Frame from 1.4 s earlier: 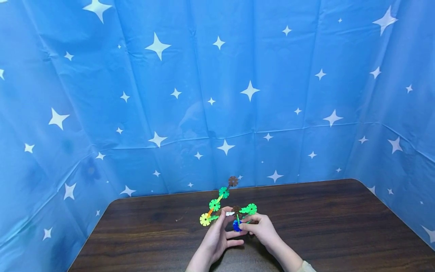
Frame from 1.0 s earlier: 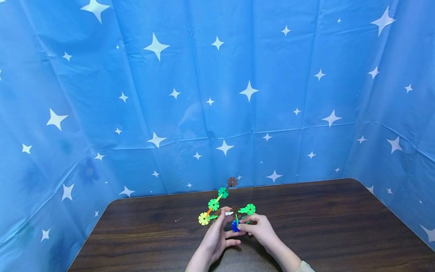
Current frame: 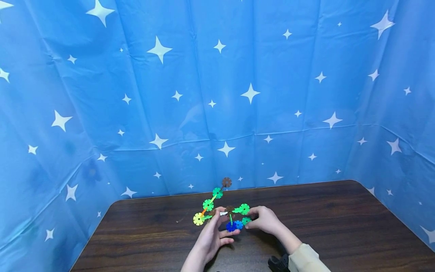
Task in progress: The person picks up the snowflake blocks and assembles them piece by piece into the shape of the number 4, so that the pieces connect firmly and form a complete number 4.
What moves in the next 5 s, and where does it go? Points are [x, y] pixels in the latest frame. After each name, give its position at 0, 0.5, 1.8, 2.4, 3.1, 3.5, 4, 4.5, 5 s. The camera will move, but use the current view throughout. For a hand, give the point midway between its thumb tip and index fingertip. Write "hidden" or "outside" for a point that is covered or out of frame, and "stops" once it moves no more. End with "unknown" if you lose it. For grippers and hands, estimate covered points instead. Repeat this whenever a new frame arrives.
dark green snowflake block: [246, 221] [247, 222] [236, 198] [228, 202] [226, 204] stops
right hand: [239, 215] [238, 216] [229, 191] [222, 194] [221, 196] [219, 196] [220, 202] stops

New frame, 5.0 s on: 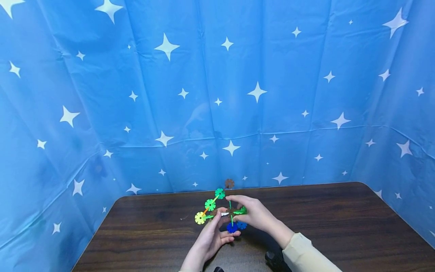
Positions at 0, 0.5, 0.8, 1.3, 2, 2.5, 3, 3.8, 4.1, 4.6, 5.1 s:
light blue snowflake block: [242, 225] [242, 225] [242, 225] [242, 225] [241, 224] [241, 224] [246, 221] [252, 203] [247, 195] [236, 191] [230, 192]
right hand: [224, 203] [224, 203] [223, 201] [237, 201] [236, 215] [235, 218] [239, 216] [244, 195] [239, 188] [230, 183] [224, 185]

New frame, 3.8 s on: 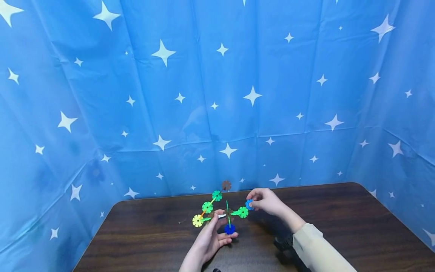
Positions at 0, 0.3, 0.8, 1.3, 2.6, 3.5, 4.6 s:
light blue snowflake block: [249, 205] [244, 196] [233, 192] [227, 194] [227, 196] stops
right hand: [241, 197] [237, 190] [228, 185] [222, 187] [221, 188] [220, 191] [219, 196]

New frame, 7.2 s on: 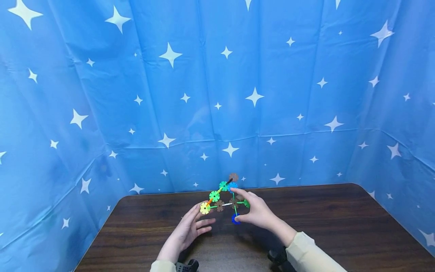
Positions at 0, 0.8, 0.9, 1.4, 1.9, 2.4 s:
multicolored snowflake block assembly: [226, 202] [229, 202] [229, 202] [227, 202] [226, 210] [225, 216]
dark green snowflake block: [234, 196] [236, 196] [236, 196] [234, 196] [234, 205] [233, 212]
light blue snowflake block: [233, 187] [236, 187] [235, 187] [233, 189] [233, 199] [232, 207]
left hand: [200, 199] [201, 201] [201, 201] [200, 203] [200, 209] [199, 215]
right hand: [226, 198] [229, 198] [229, 198] [227, 199] [227, 205] [225, 210]

